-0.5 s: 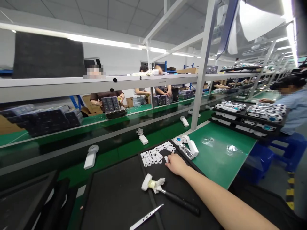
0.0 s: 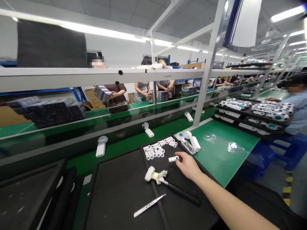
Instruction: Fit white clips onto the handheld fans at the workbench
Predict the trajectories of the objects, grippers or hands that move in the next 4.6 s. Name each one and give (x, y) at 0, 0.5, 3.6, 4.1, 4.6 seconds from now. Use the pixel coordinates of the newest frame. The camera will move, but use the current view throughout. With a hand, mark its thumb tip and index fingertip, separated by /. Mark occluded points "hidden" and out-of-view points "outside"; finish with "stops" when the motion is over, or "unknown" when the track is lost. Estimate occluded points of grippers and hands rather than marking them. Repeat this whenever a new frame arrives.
white handheld fan: hidden outside (83, 147) stops
white plastic clip: (173, 158) (157, 191) hidden hidden hidden
right hand: (174, 160)/(174, 155) (157, 186)/(159, 180) (162, 161)/(164, 160) unknown

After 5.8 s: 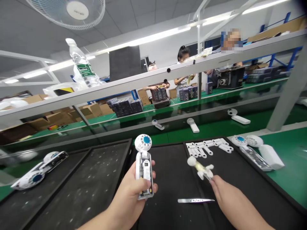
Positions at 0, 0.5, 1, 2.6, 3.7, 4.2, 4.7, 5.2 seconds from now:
white handheld fan: (144, 166) (151, 169) (142, 156) (153, 177) (141, 135) stops
white handheld fan: (29, 180) (29, 180) (29, 180) (29, 180) hidden (56, 157) (119, 161) (165, 168)
white plastic clip: (146, 171) (154, 177) (144, 161) (153, 188) hidden hidden hidden hidden
white plastic clip: hidden hidden hidden hidden (230, 168) (210, 177) (179, 192) (174, 186)
cloth-wrapped hammer: (211, 180) (208, 184) (204, 190) (210, 191) (217, 186) stops
left hand: (152, 184)/(153, 164) (163, 194)/(160, 171) (150, 167)/(149, 156) (161, 172)/(159, 176) unknown

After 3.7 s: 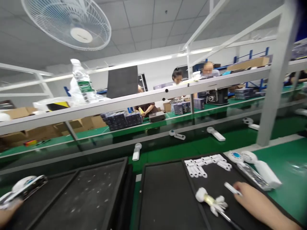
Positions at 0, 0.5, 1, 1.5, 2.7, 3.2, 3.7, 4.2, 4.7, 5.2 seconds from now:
white handheld fan: (137, 151) (137, 151) (137, 151) (137, 151) (137, 151) (137, 151) (137, 151) (137, 151) (177, 137) (176, 190)
white handheld fan: hidden (23, 187) (108, 190) (175, 195) (165, 182) (172, 199) (162, 193) (152, 139) (162, 145) (162, 145)
white plastic clip: (232, 188) (215, 202) (184, 226) (180, 218) (167, 197) (173, 211) (162, 201) hidden hidden hidden
cloth-wrapped hammer: (224, 215) (224, 215) (224, 215) (224, 215) hidden hidden (227, 210) (227, 209) (228, 206) (228, 206)

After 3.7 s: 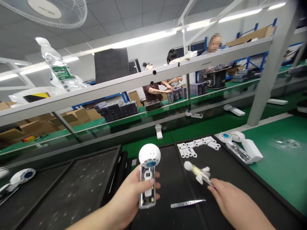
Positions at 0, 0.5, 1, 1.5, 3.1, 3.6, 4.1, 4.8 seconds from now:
white handheld fan: (159, 131) (159, 131) (166, 127) (162, 172) (138, 148) stops
white handheld fan: (148, 176) (145, 127) (155, 132) stops
white handheld fan: (15, 183) (15, 183) (15, 183) (15, 183) hidden hidden (12, 189) (163, 165)
white plastic clip: hidden hidden hidden hidden (194, 152) (199, 161) (206, 174) (165, 181)
left hand: (156, 178)/(153, 172) (149, 127)/(145, 125) (170, 123)/(170, 125) (160, 196)/(168, 174) unknown
right hand: (211, 188)/(211, 191) (221, 186)/(215, 184) unknown

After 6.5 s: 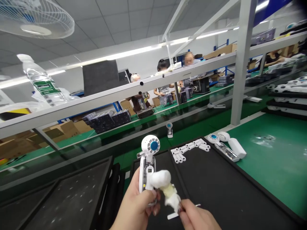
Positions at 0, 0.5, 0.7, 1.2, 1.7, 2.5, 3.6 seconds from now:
white handheld fan: (141, 155) (141, 155) (141, 155) (150, 143) (143, 174) outside outside
white handheld fan: (149, 167) (154, 164) (157, 142) (174, 134) stops
white plastic clip: (150, 176) (153, 170) hidden hidden hidden hidden hidden
cloth-wrapped hammer: (206, 187) (202, 191) (210, 179) (228, 188) stops
metal tweezers: (182, 211) (182, 211) (182, 211) (182, 211) (183, 181) outside outside
left hand: (158, 195)/(153, 170) (158, 179)/(156, 167) (159, 145)/(157, 143) (155, 144)/(153, 145) (149, 177)/(148, 175) outside outside

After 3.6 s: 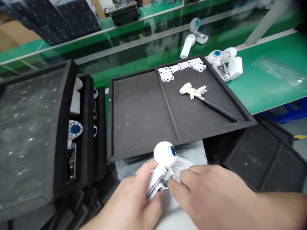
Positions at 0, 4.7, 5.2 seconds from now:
white handheld fan: (160, 171) (138, 30) (138, 30)
white plastic clip: hidden (164, 75) (166, 82)
right hand: (182, 188)/(180, 192) (161, 85)/(163, 80) (169, 84)/(170, 83)

